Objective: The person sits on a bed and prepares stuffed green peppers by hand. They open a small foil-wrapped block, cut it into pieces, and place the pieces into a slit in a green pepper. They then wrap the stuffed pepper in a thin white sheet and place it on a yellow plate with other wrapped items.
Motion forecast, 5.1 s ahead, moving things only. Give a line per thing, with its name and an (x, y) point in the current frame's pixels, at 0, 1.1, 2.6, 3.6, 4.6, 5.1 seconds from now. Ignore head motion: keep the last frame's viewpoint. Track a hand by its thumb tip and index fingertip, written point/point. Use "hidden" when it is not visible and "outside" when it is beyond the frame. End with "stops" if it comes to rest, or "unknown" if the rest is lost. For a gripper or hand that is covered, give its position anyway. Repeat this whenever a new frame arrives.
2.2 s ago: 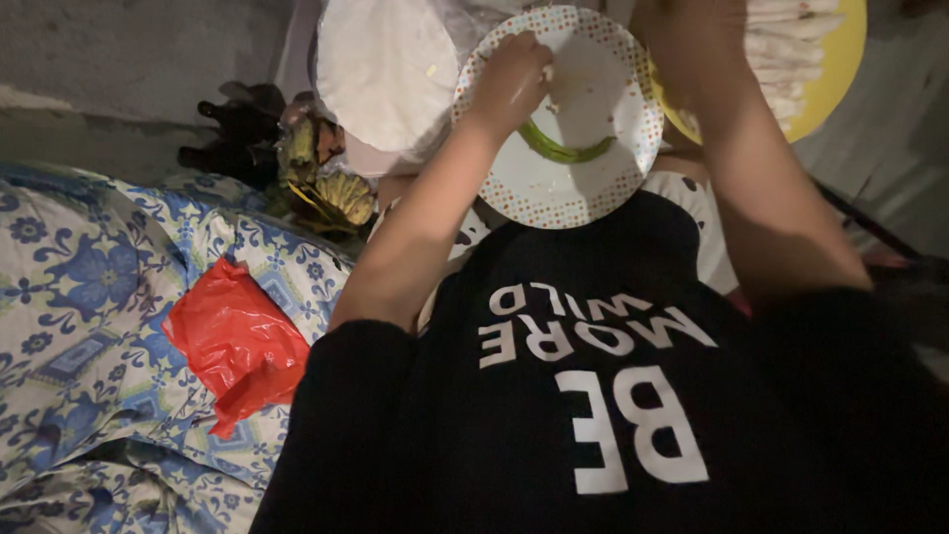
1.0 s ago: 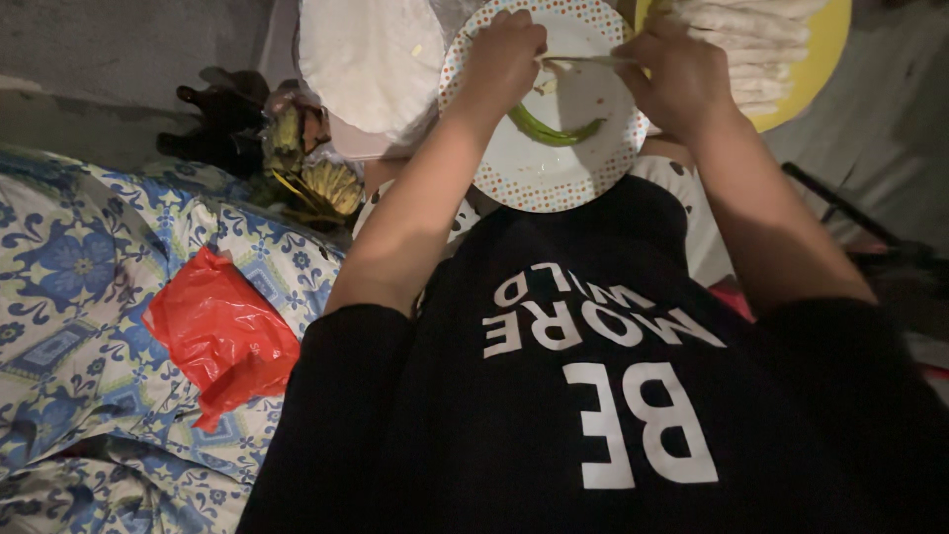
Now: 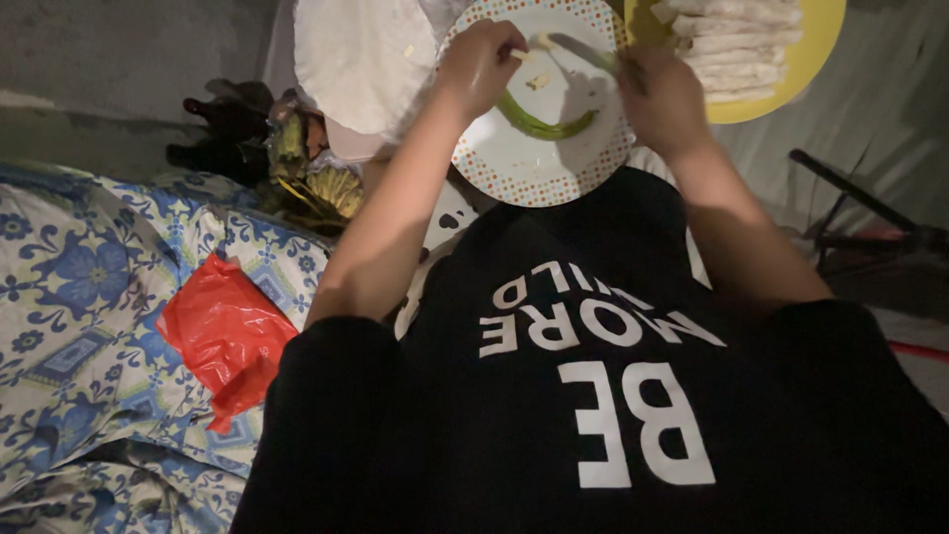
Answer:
long green pepper: (546, 131) (512, 110) (538, 122) (539, 123) (523, 119) (529, 127)
knife with green handle: (608, 62) (563, 72) stops
left hand: (513, 61)/(514, 48) (491, 86)/(499, 83) (485, 86)/(500, 78) (523, 20)/(519, 21) (518, 109)/(523, 109) (524, 126)/(523, 124)
right hand: (620, 67)/(620, 51) (525, 114)/(538, 113) (529, 71)/(540, 63) (547, 22)/(552, 29) (535, 121)/(545, 122) (542, 131)/(549, 117)

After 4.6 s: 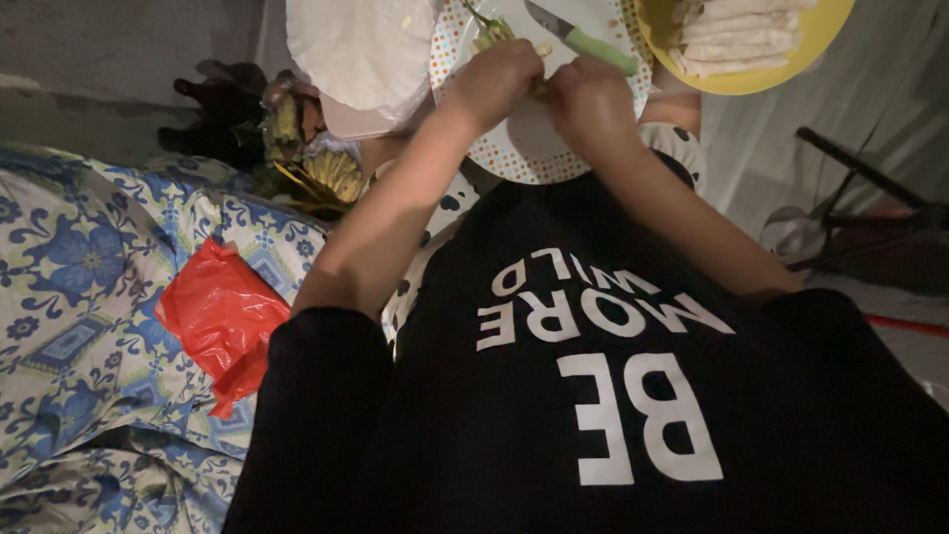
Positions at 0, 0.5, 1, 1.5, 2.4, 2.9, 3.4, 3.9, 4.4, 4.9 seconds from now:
long green pepper: (535, 88) (541, 97) (537, 97) (537, 94) (539, 77) (548, 82) (534, 84) (524, 81) (500, 98) (500, 98)
left hand: (530, 77)/(536, 77) (537, 95)/(535, 94) (536, 89)/(532, 86) (523, 100)/(526, 94) (554, 104)/(571, 95) (552, 100)/(559, 101) (489, 32)/(500, 22) (482, 60)/(475, 55) (464, 88)/(459, 70) (478, 52)/(482, 39)
right hand: (548, 90)/(559, 90) (555, 101)/(563, 85) (551, 104)/(555, 96) (567, 62)/(571, 53) (591, 94)/(582, 80) (607, 100)/(593, 94) (584, 110)/(576, 88) (582, 91)/(580, 63) (502, 45)/(507, 38) (492, 59)/(510, 42)

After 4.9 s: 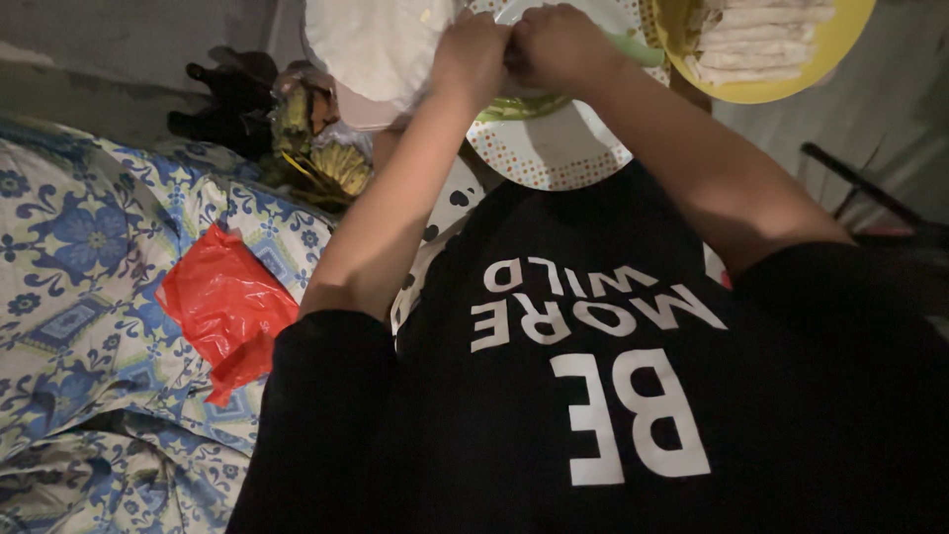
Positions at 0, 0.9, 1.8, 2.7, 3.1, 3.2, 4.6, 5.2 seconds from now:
long green pepper: (519, 108) (559, 106) (549, 114) (531, 114) (531, 114) (531, 114) (531, 114) (536, 121)
left hand: (496, 59)/(500, 46) (564, 79)/(553, 75) (537, 103)/(542, 99) (515, 60)/(518, 54) (505, 47)/(499, 41) (507, 46)/(504, 39) (512, 66)/(510, 55) (499, 121)/(499, 112)
right hand: (510, 67)/(529, 51) (596, 69)/(599, 55) (591, 96)/(586, 87) (589, 87)/(594, 71) (520, 62)/(522, 50) (521, 62)/(520, 53) (514, 75)/(521, 60) (527, 78)/(532, 68)

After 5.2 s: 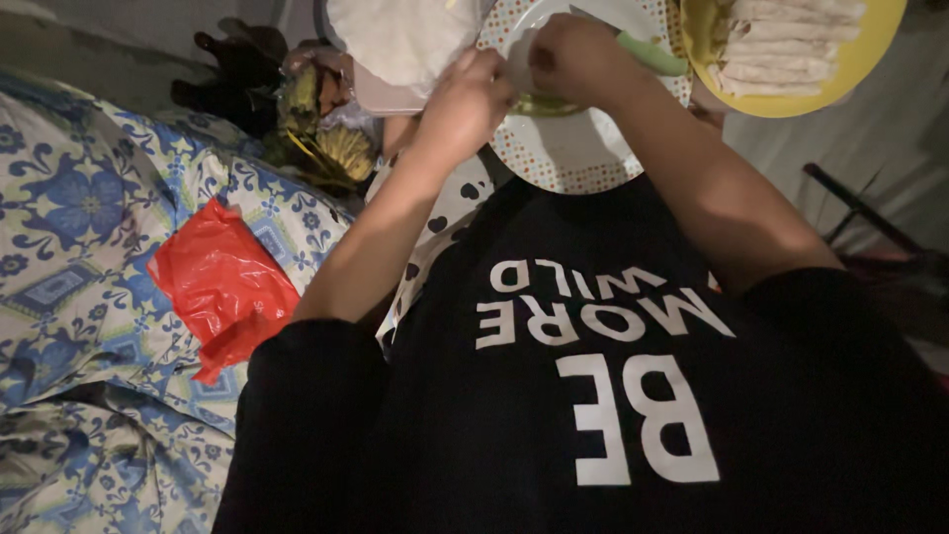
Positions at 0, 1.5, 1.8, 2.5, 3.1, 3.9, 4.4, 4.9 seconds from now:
long green pepper: (543, 105) (569, 92) (587, 70) (596, 69) (566, 85) (560, 84) (564, 76) (590, 57)
left hand: (506, 105)/(507, 96) (521, 95)/(523, 84) (539, 71)/(534, 62) (554, 76)/(553, 66) (526, 94)/(528, 66) (537, 93)/(537, 79) (543, 90)/(544, 78) (544, 71)/(549, 43)

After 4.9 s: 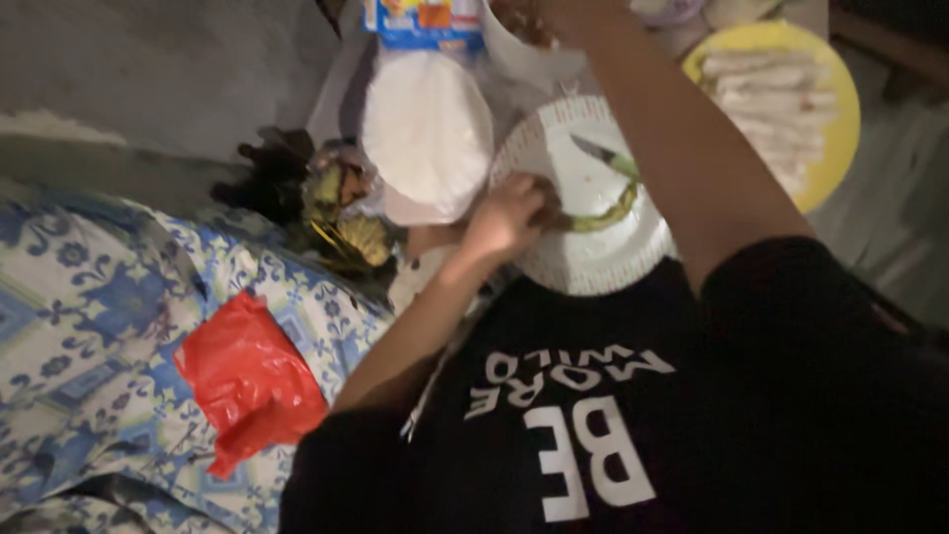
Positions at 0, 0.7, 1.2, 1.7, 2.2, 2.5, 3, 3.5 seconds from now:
long green pepper: (587, 223) (580, 215) (592, 220) (589, 242) (576, 234) stops
left hand: (549, 224)/(551, 203) (542, 208)/(545, 197) (549, 218)/(551, 208) (556, 239)/(553, 234) (550, 236)/(558, 228) (547, 227)/(557, 223) (545, 229)/(558, 226) (564, 236)/(560, 228)
right hand: outside outside outside (611, 163)/(600, 151) (585, 238)/(587, 220) (574, 239)/(570, 231) (586, 237)/(564, 232) (587, 238)/(587, 233)

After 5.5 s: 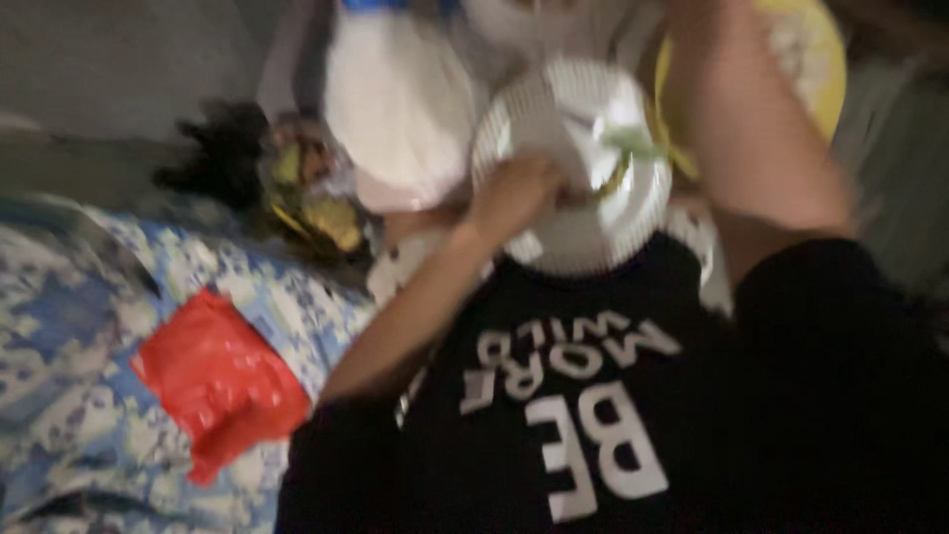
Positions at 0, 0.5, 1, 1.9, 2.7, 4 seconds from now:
left hand: (553, 193)/(557, 184) (559, 205)/(577, 197) (555, 200)/(562, 195) (564, 202)/(560, 196) (580, 199)/(568, 194) (590, 183)/(583, 176)

